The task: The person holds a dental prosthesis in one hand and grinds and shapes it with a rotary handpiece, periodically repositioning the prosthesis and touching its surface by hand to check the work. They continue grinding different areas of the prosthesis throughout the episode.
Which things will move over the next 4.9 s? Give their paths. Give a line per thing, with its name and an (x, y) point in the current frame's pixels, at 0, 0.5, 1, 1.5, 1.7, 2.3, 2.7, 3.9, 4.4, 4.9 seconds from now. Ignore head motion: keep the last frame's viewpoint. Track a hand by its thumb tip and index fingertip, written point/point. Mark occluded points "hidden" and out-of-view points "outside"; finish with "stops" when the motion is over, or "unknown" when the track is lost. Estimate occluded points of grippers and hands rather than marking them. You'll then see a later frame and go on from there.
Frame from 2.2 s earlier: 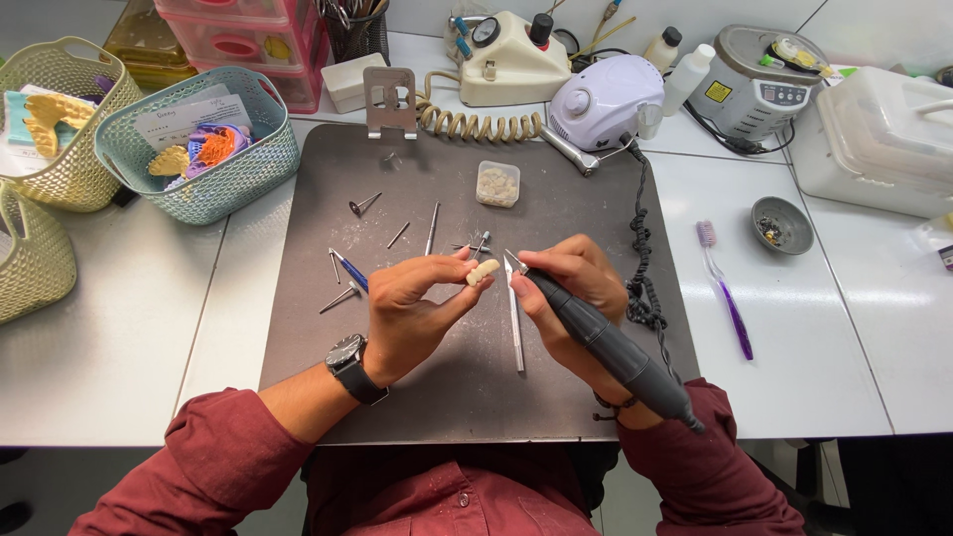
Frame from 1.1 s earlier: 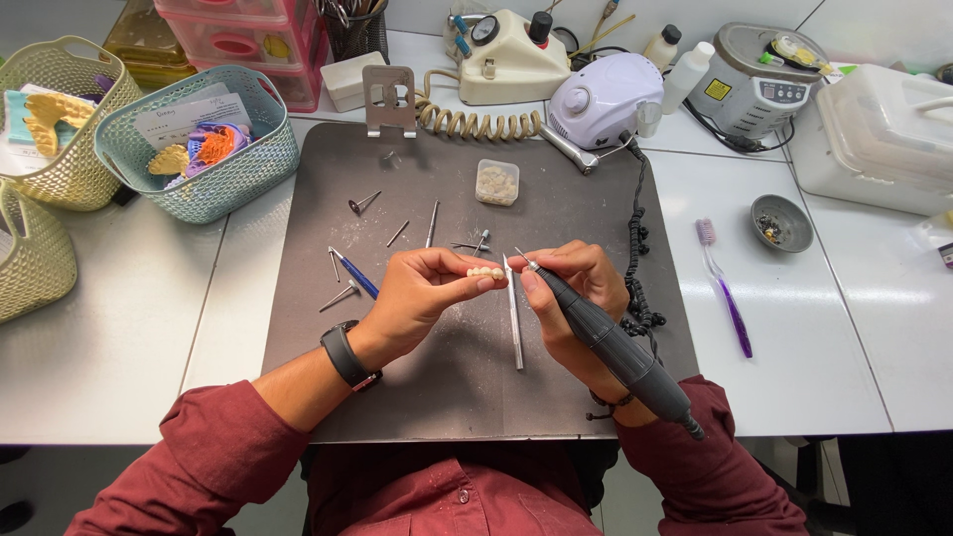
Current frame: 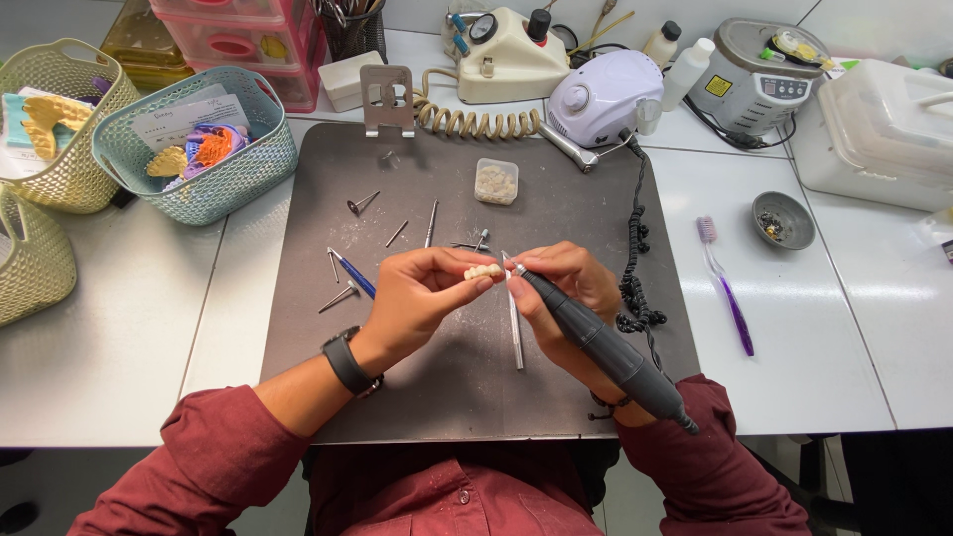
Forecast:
ivory dental prosthesis: (482, 272) (478, 286) (478, 287) (476, 285) (477, 282) (478, 273) (476, 283) (489, 257) (467, 244) (489, 253)
dark gray corded rotary handpiece: (605, 347) (574, 390) (568, 393) (565, 389) (575, 384) (567, 368) (567, 378) (626, 299) (580, 317) (581, 320)
left hand: (481, 282)/(482, 274) (482, 290)/(471, 280) (481, 290)/(472, 277) (481, 287)/(472, 276) (483, 284)/(476, 271) (485, 284)/(493, 266) (477, 282)/(484, 263) (473, 266)/(484, 245) (464, 254)/(471, 238) (465, 254)/(475, 255)
right hand: (514, 283)/(530, 269) (489, 314)/(506, 305) (487, 313)/(503, 304) (482, 313)/(497, 301) (488, 311)/(504, 295) (490, 297)/(504, 278) (486, 307)/(498, 291) (538, 245)/(525, 221) (504, 263)/(513, 236) (510, 263)/(527, 232)

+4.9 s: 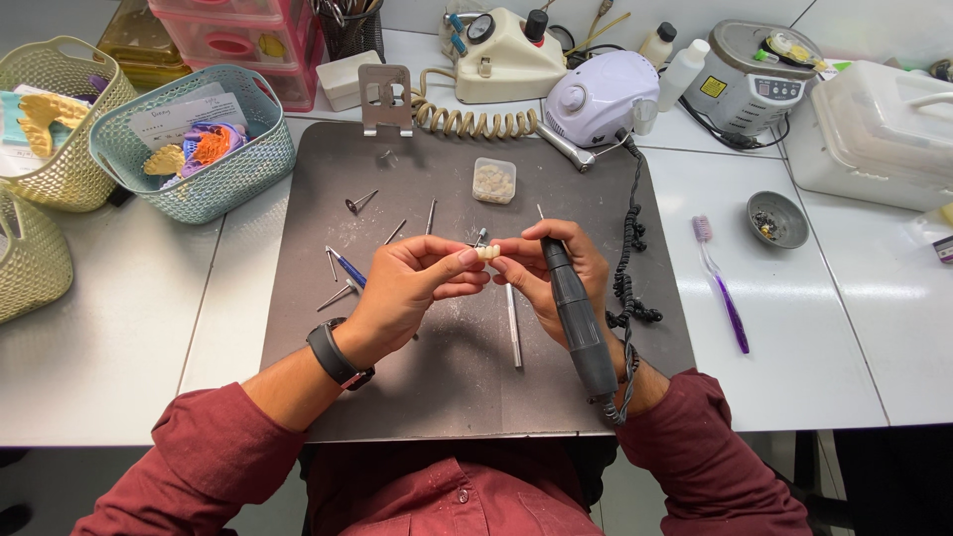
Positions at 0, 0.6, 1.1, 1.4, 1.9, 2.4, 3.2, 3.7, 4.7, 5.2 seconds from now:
dark gray corded rotary handpiece: (578, 319) (575, 324) (583, 318) (637, 280) (613, 291) stops
right hand: (507, 262)/(524, 231) (507, 264)/(526, 234) (507, 266)/(517, 231) (536, 258)/(531, 240) (508, 271)/(513, 253) (511, 273)/(515, 260) (508, 275)/(512, 260) (508, 273)/(512, 260) (508, 279)/(510, 264) (507, 284)/(507, 266)

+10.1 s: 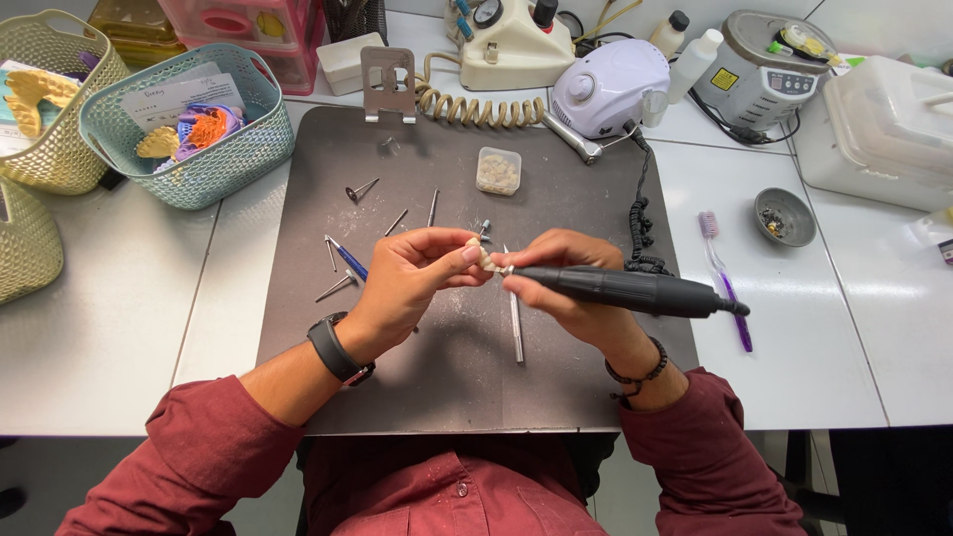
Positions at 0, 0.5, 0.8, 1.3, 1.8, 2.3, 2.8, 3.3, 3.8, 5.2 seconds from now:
dark gray corded rotary handpiece: (622, 289) (595, 316) (599, 318) (602, 319) (601, 319) (599, 322) (622, 344) (573, 378) stops
left hand: (468, 251)/(480, 240) (479, 270)/(496, 258) (487, 280)/(505, 255) (481, 273)/(493, 259) (482, 274)/(492, 251) (490, 285)/(496, 253) (487, 277)/(484, 253) stops
right hand: (512, 281)/(515, 264) (507, 269)/(519, 232) (516, 265)/(533, 223) (523, 265)/(547, 220) (523, 268)/(548, 220) (518, 276)/(540, 226) (518, 284)/(534, 259) (491, 295)/(506, 282) stops

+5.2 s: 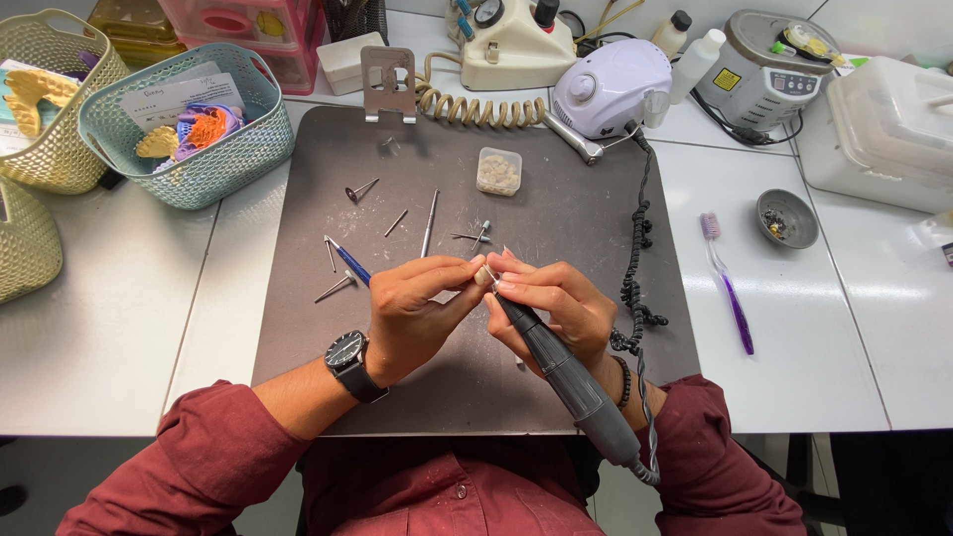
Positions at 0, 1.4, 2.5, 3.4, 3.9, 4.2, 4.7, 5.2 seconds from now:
dark gray corded rotary handpiece: (569, 381) (575, 375) (565, 384) (567, 382) (576, 380) (599, 366) (591, 369) (565, 394)
right hand: (486, 300)/(501, 283) (494, 292)/(512, 277) (487, 299)/(503, 283) (485, 301)/(503, 285) (492, 301)/(510, 284) (511, 292)/(530, 273) (504, 294)/(523, 276) (488, 306)/(504, 293)

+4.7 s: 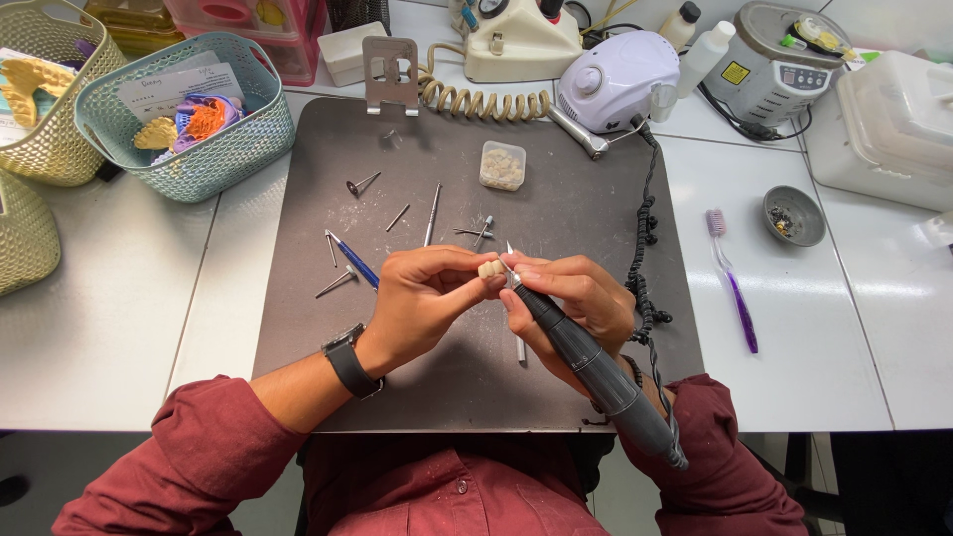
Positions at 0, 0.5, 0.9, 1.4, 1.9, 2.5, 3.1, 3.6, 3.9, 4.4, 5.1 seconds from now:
dark gray corded rotary handpiece: (594, 369) (567, 394) (569, 391) (583, 403) (570, 399) (591, 376) (574, 385) (572, 387) (572, 387) (570, 386) (580, 376)
right hand: (506, 292)/(526, 274) (490, 304)/(506, 292) (487, 306)/(503, 288) (497, 309)/(516, 301) (489, 310)/(508, 298) (498, 302)/(516, 285) (490, 298)/(507, 283) stops

